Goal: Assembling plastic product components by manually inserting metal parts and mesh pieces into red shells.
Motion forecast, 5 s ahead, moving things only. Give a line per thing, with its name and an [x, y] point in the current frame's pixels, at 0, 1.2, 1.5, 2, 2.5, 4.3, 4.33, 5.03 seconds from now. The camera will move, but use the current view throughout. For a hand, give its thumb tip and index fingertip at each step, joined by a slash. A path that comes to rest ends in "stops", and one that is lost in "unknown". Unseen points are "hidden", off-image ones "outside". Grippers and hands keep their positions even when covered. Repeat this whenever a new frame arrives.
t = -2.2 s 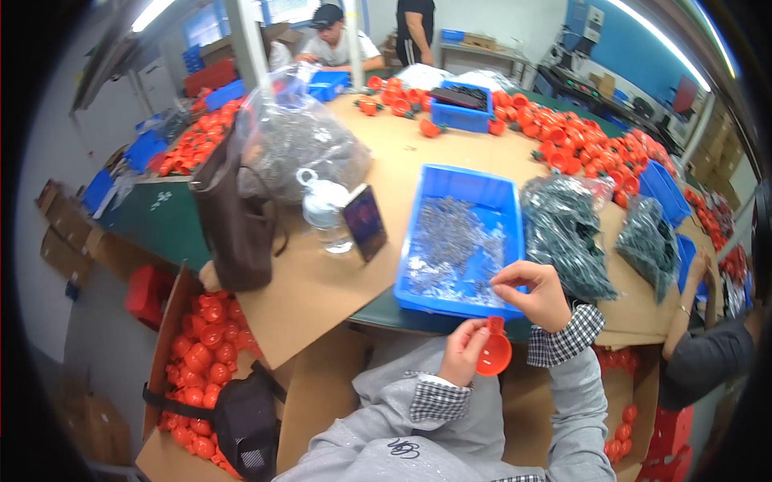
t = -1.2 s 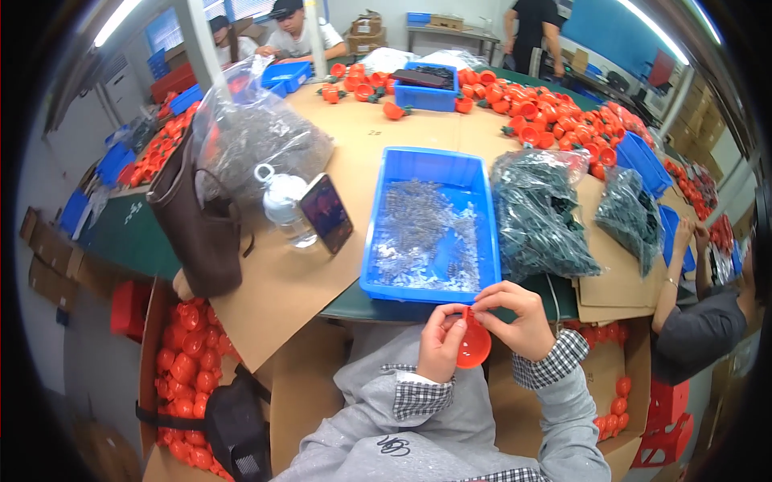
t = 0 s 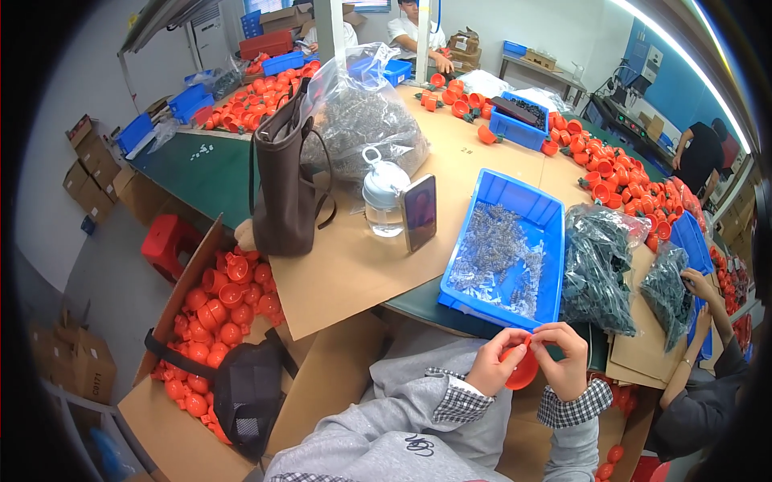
red plastic cup shell: [521, 366] [508, 377] [510, 381] [511, 376] [515, 369] stops
left hand: [522, 346]/[526, 337] [520, 358]/[521, 350] [525, 362]/[526, 357] [519, 358]/[520, 349] [509, 351]/[518, 333] [510, 350]/[525, 338] stops
right hand: [536, 345]/[537, 338] [539, 336]/[532, 324] [528, 268]/[526, 265] [522, 261]/[522, 256] [546, 348]/[546, 338] [594, 279]/[597, 288] [594, 279]/[596, 288] [640, 270]/[636, 265]

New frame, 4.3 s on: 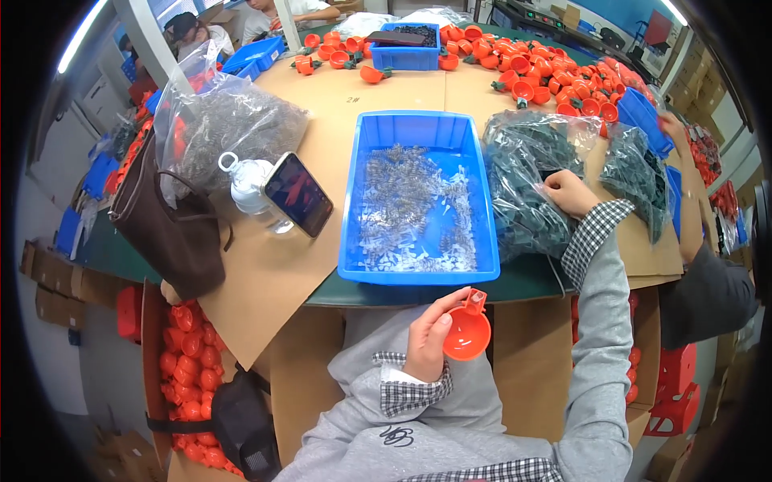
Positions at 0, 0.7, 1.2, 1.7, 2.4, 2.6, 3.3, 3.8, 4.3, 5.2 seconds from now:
red plastic cup shell: [466, 331] [463, 330] [460, 340] [462, 343] [463, 351] [459, 350] [461, 347] [433, 348] [488, 60] hidden
dark green plastic connector: hidden [584, 179] [528, 282] [502, 314] [491, 332] [490, 338] [484, 335] [479, 333] [505, 73] hidden
small metal spring: [478, 298] [475, 297] [486, 319] [487, 322] hidden hidden hidden hidden hidden hidden
left hand: [449, 315]/[466, 291] [446, 313]/[465, 290] [446, 313]/[476, 308] [447, 316]/[476, 315] [448, 323]/[472, 322] [445, 322]/[471, 325] [476, 351]/[468, 314] [459, 360]/[443, 333] [209, 373]/[201, 366] [217, 346]/[204, 345]
right hand: [539, 189]/[546, 197] [591, 167]/[585, 161] [535, 293]/[519, 260] [499, 332]/[492, 301] [492, 343]/[479, 317] [490, 352]/[475, 330] [487, 358]/[474, 335] [472, 355]/[457, 334] [531, 96]/[516, 85] [428, 254]/[430, 249]

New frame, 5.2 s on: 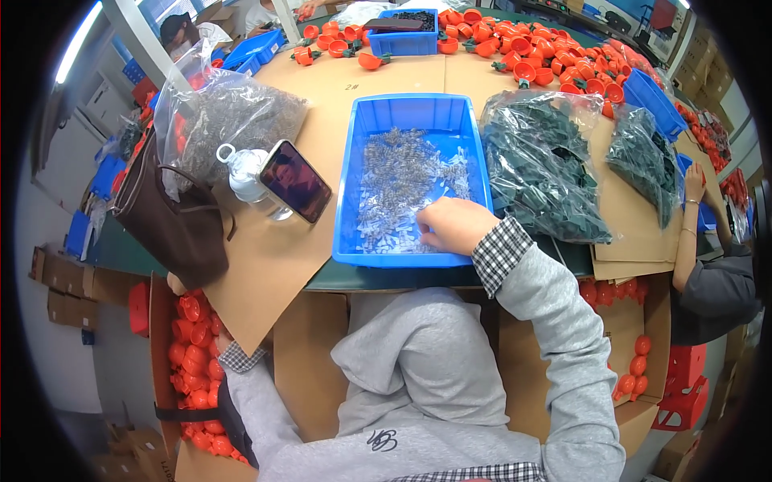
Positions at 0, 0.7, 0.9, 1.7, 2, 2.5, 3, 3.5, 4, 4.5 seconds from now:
red plastic cup shell: hidden [317, 329] [381, 328] [394, 341] [425, 323] [458, 314] [458, 314] [457, 315] [453, 325] [455, 323]
left hand: [225, 334]/[213, 333] [307, 346]/[287, 308] [398, 344]/[363, 301] [393, 325]/[400, 312] [408, 299]/[428, 282] [450, 300]/[447, 272] unknown
right hand: [430, 237]/[432, 231] [440, 235]/[436, 231] [440, 229]/[434, 227] [428, 218]/[430, 212] [427, 204]/[432, 200] [481, 296]/[473, 290] [471, 294]/[468, 287] [467, 289]/[469, 278] [479, 239]/[476, 223] [442, 177]/[438, 175]

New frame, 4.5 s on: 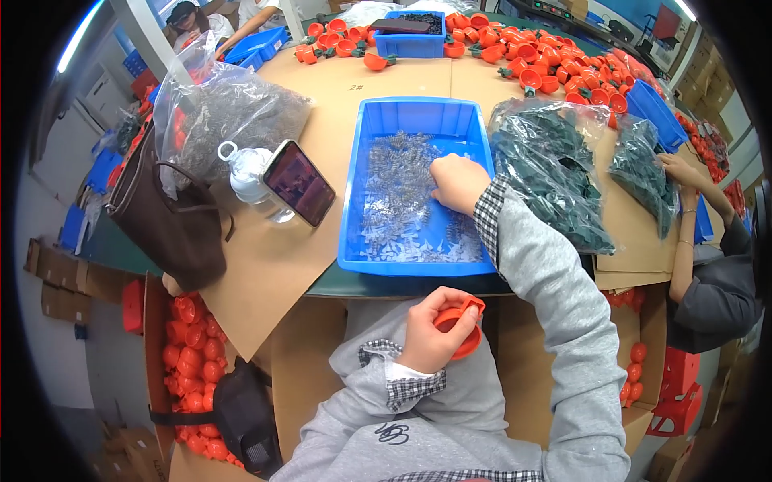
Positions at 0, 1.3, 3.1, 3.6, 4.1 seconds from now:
small metal spring: hidden [449, 204] hidden hidden [468, 293]
left hand: [475, 309]/[471, 301] [460, 298]/[467, 296] [449, 300]/[458, 283] stops
right hand: [446, 183]/[442, 181] [456, 208]/[456, 201] [477, 302]/[468, 286] [475, 299]/[472, 280] [566, 161]/[573, 146]

